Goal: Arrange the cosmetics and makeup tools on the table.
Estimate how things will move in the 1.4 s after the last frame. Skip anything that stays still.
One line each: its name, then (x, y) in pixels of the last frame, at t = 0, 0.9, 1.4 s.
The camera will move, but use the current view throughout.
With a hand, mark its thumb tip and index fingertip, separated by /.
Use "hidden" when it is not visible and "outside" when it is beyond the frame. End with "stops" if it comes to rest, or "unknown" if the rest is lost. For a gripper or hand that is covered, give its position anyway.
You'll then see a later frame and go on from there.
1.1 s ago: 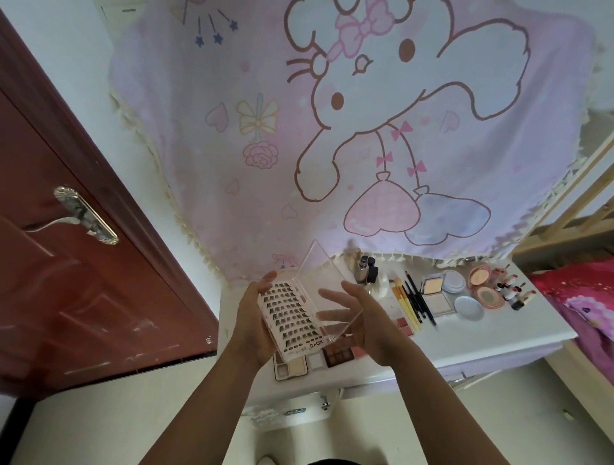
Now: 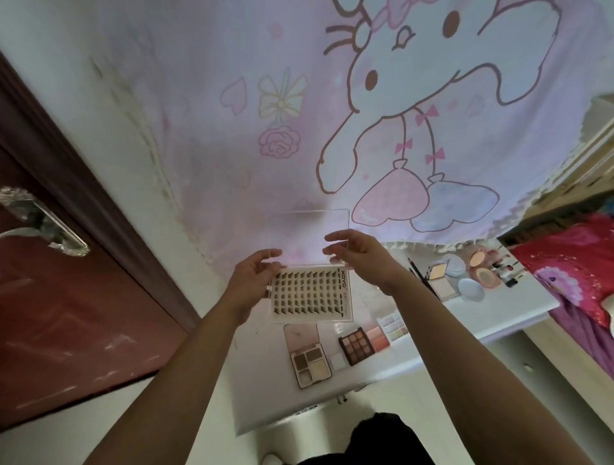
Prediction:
left hand: (278, 263)/(283, 252) (284, 280)/(286, 282) (286, 278)/(283, 277)
right hand: (334, 247)/(327, 240) (326, 254)/(324, 257) (336, 267)/(329, 258)

